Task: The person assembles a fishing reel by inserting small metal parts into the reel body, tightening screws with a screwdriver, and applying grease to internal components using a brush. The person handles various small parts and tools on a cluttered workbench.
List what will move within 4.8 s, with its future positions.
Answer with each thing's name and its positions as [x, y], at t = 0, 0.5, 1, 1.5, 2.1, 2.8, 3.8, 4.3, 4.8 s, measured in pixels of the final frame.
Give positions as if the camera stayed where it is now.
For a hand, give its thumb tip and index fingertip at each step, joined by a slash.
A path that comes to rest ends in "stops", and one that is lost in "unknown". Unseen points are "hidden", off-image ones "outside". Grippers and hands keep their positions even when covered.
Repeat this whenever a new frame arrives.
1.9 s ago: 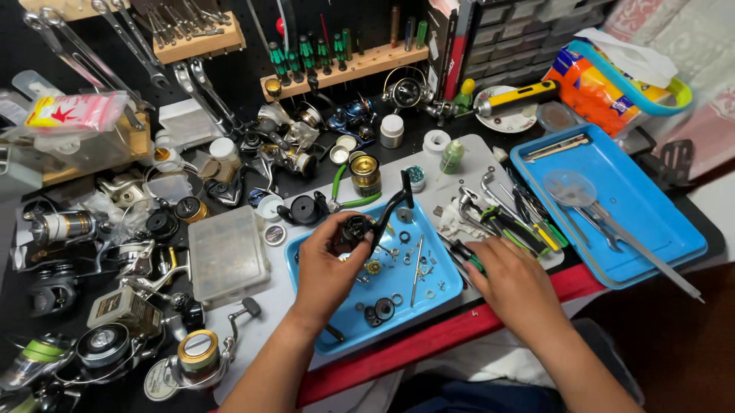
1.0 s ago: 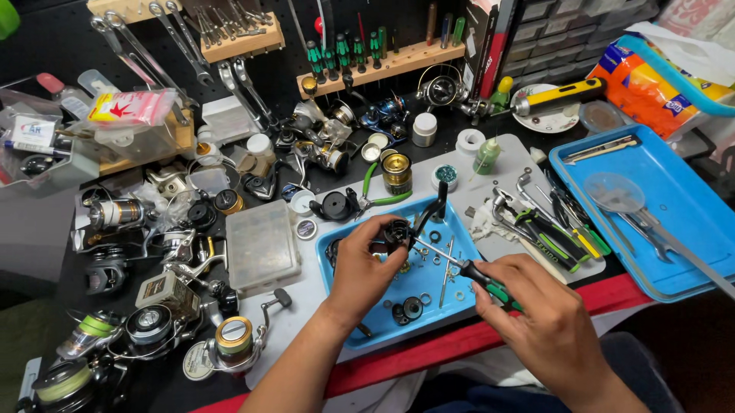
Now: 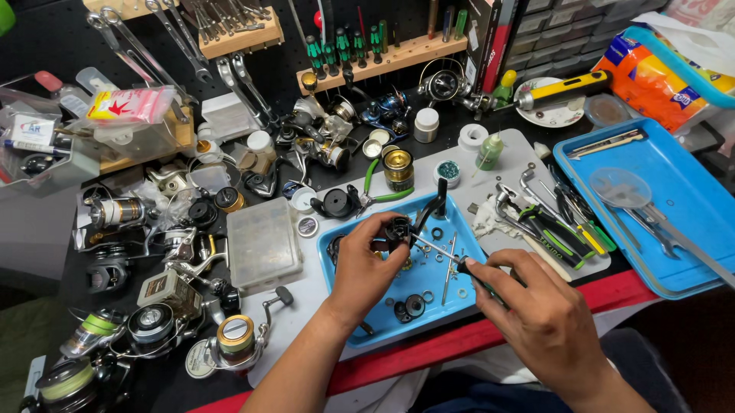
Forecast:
right hand: [479, 285]/[469, 261] [471, 282]/[470, 260] [466, 288]/[479, 265] [467, 272]/[478, 268] [463, 279]/[480, 271] [475, 283]/[482, 269] [470, 279]/[471, 255] [464, 280]/[465, 253] [467, 280]/[467, 259]

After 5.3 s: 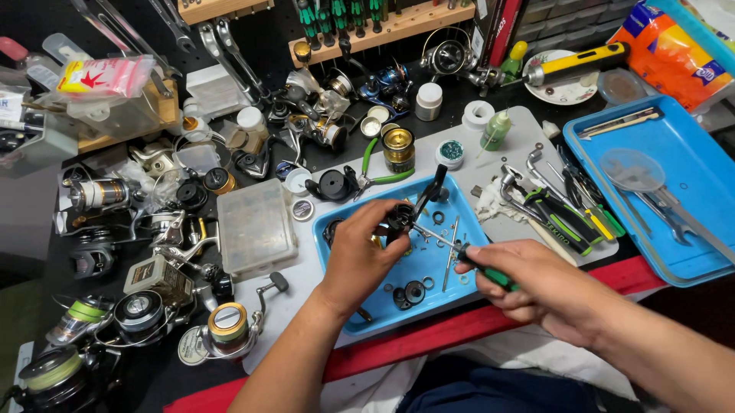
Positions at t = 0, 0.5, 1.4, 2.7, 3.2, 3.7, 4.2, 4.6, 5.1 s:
black fishing reel body: [401, 218] [399, 218] [367, 198] [384, 205] [383, 205] [383, 205] [383, 205] [388, 207] [392, 210]
green and black screwdriver: [465, 252] [466, 248] [429, 251] [433, 205] [432, 209] [432, 218] [431, 223] [436, 214] [441, 209]
left hand: [404, 233]/[409, 207] [403, 231]/[408, 206] [369, 199]/[367, 170] [383, 214]/[391, 184] [377, 211]/[395, 180] [373, 210]/[394, 178] [377, 212]/[395, 180] [386, 214]/[397, 185] [392, 218]/[400, 187]
right hand: [467, 250]/[455, 271] [468, 247]/[482, 263] [433, 258]/[426, 249] [402, 213]/[401, 208] [404, 210]/[401, 207] [407, 213]/[405, 208] [403, 214]/[406, 208] [410, 217]/[407, 210] [410, 221]/[409, 214]

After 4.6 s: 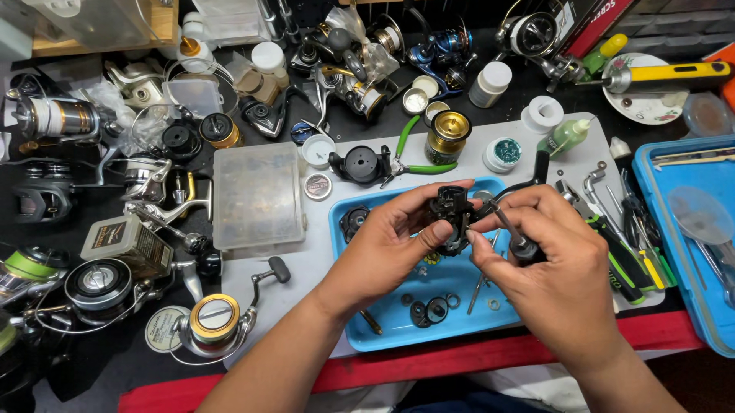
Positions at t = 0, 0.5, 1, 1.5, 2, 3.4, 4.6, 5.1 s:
black fishing reel body: [452, 215] [456, 218] [457, 218] [459, 217] [441, 204] stops
green and black screwdriver: [517, 239] [523, 232] [518, 239] [502, 247] [534, 250] [499, 273] stops
left hand: [455, 226]/[468, 188] [458, 231]/[470, 191] [460, 236]/[471, 192] [463, 238]/[473, 192] [432, 198]/[451, 173] [422, 197]/[455, 194] [424, 196]/[461, 198] [424, 196]/[460, 199]
right hand: [477, 232]/[478, 224] [474, 236]/[476, 228] [477, 237]/[478, 229] [475, 240]/[483, 224] [507, 269]/[528, 252] [508, 290]/[509, 272] [509, 297]/[513, 274] [513, 295]/[515, 275]

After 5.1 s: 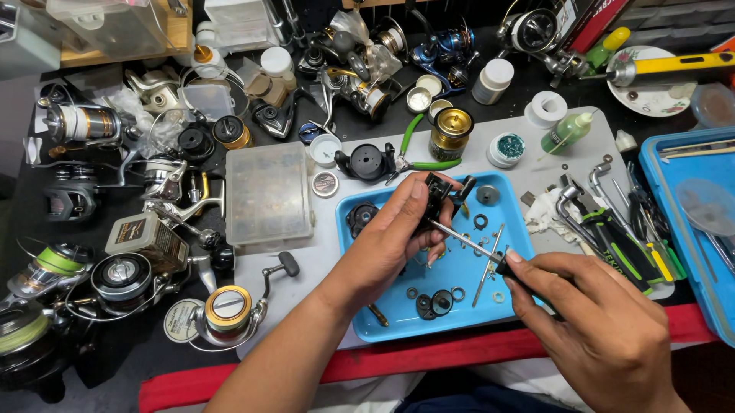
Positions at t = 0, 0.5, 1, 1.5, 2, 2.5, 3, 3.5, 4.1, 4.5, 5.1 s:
black fishing reel body: [442, 197] [443, 197] [444, 197] [444, 208] [452, 212] [457, 222] [467, 230] [498, 270] [495, 403] [469, 377] [458, 360]
green and black screwdriver: [502, 263] [505, 263] [502, 261] [496, 272] [490, 283] [489, 293] [504, 304] [524, 347] outside outside [512, 406]
left hand: [424, 185]/[460, 188] [427, 187]/[461, 191] [430, 192]/[460, 189] [426, 188]/[466, 198] [441, 198]/[466, 215] [446, 204]/[475, 220] [458, 211]/[491, 236] [488, 258]/[518, 274] [484, 387]/[531, 385] [455, 358]/[505, 372] [448, 341]/[511, 354]
right hand: [511, 280]/[513, 260] [516, 278]/[513, 258] [517, 280]/[507, 264] [497, 292]/[512, 274] [503, 286]/[479, 277] [481, 312]/[503, 293] [499, 327]/[513, 314] [516, 367]/[539, 350] outside outside [525, 398]/outside

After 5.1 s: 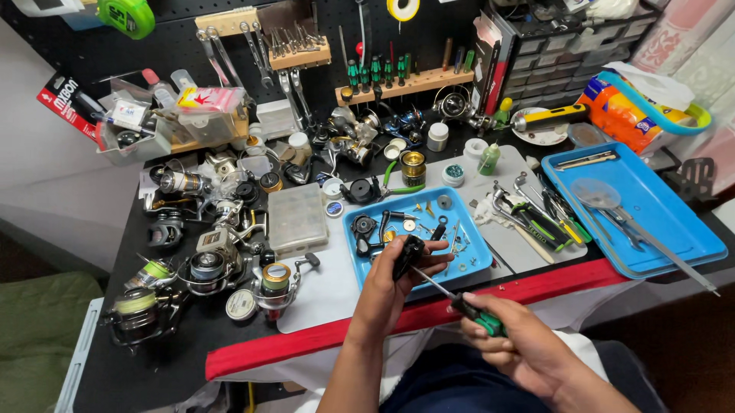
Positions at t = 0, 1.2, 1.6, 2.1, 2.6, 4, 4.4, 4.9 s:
right hand: [465, 294]/[477, 312] [458, 317]/[460, 294] [457, 319]/[463, 307] [456, 318]/[466, 311] [454, 317]/[462, 309] [459, 302]/[470, 311] [458, 308]/[459, 311] [457, 316]/[464, 307]

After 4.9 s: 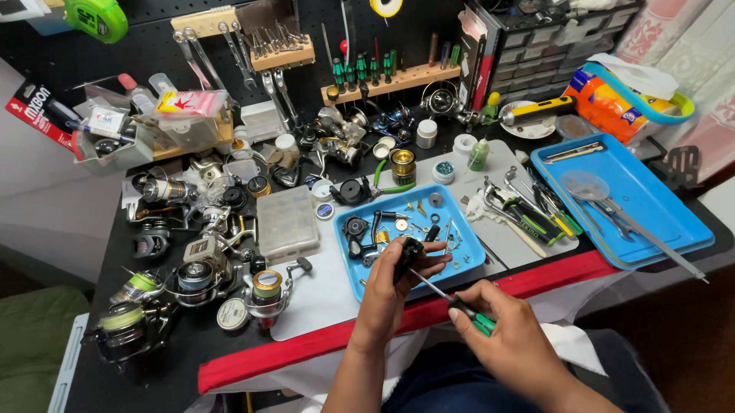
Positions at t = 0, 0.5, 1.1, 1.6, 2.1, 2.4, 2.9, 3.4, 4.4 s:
black fishing reel body: [409, 255] [390, 253] [398, 262] [402, 265] [404, 263] [407, 264] [424, 275] [425, 273] [390, 255]
green and black screwdriver: [455, 302] [465, 291] [459, 287] [461, 291] [460, 291] [464, 272] [436, 290] [438, 292] [452, 279]
left hand: [399, 243]/[424, 247] [377, 237]/[411, 247] [380, 240]/[422, 266] [382, 238]/[426, 271] [385, 239]/[425, 266] [388, 239]/[429, 261] [409, 245]/[431, 281] [410, 246]/[431, 283] [365, 234]/[412, 250]
right hand: [452, 314]/[458, 304] [473, 312]/[470, 286] [469, 307]/[463, 288] [474, 312]/[461, 296] [476, 315]/[463, 288] [474, 293]/[460, 262] [433, 297]/[437, 288] [433, 303]/[437, 288] [462, 300]/[455, 275]

